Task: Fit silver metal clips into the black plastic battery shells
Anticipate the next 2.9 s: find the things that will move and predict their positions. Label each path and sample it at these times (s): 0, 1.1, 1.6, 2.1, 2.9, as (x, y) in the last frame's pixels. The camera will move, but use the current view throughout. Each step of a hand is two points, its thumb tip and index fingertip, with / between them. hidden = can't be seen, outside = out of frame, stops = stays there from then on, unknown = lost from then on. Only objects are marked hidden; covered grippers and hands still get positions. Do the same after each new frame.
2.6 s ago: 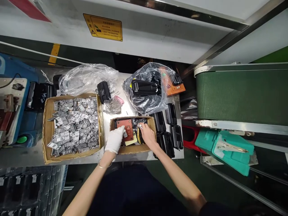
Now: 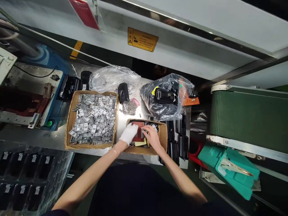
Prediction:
left hand: (133, 130)/(137, 129) (118, 124)/(121, 122) (108, 129)/(110, 128) (118, 117)/(119, 114) (127, 106)/(127, 109)
right hand: (143, 131)/(140, 129) (126, 107)/(126, 106) (126, 109)/(128, 108) (130, 105)/(129, 103) (131, 105)/(132, 103)

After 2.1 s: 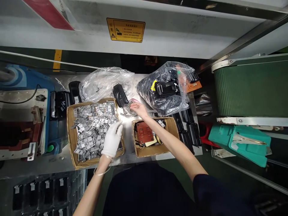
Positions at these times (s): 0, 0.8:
left hand: (121, 125)/(122, 122) (128, 110)/(128, 113)

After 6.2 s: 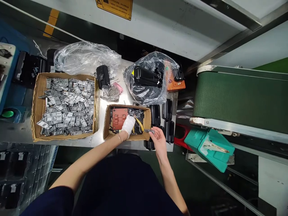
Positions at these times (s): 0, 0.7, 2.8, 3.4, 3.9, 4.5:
small silver metal clip: (148, 131) (149, 137) (124, 117) (76, 118) hidden hidden
long silver metal clip: hidden hidden hidden (59, 129) (52, 111) (84, 112)
right hand: (150, 131)/(151, 127) (152, 133)/(150, 128) (123, 115)/(121, 114) (74, 111)/(76, 103) (41, 109)/(66, 103) (135, 125)/(137, 124)

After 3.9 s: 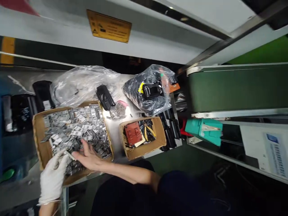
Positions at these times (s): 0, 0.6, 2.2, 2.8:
long silver metal clip: (70, 156) (109, 147) hidden hidden
left hand: (67, 153)/(67, 150) (113, 144)/(110, 137) unknown
right hand: (64, 161)/(80, 141) (150, 136)/(151, 134) (115, 117)/(115, 113) (134, 131)/(130, 131)

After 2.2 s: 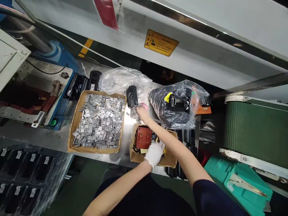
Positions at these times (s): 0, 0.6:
right hand: (134, 114)/(135, 111) (150, 129)/(145, 128)

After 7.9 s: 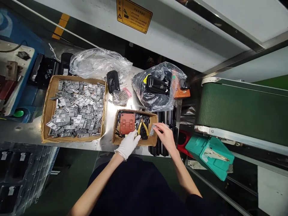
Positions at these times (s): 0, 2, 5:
small silver metal clip: (153, 130) (140, 138) (127, 143)
right hand: (152, 127)/(150, 126) (141, 136)/(138, 133) (133, 137)/(127, 130)

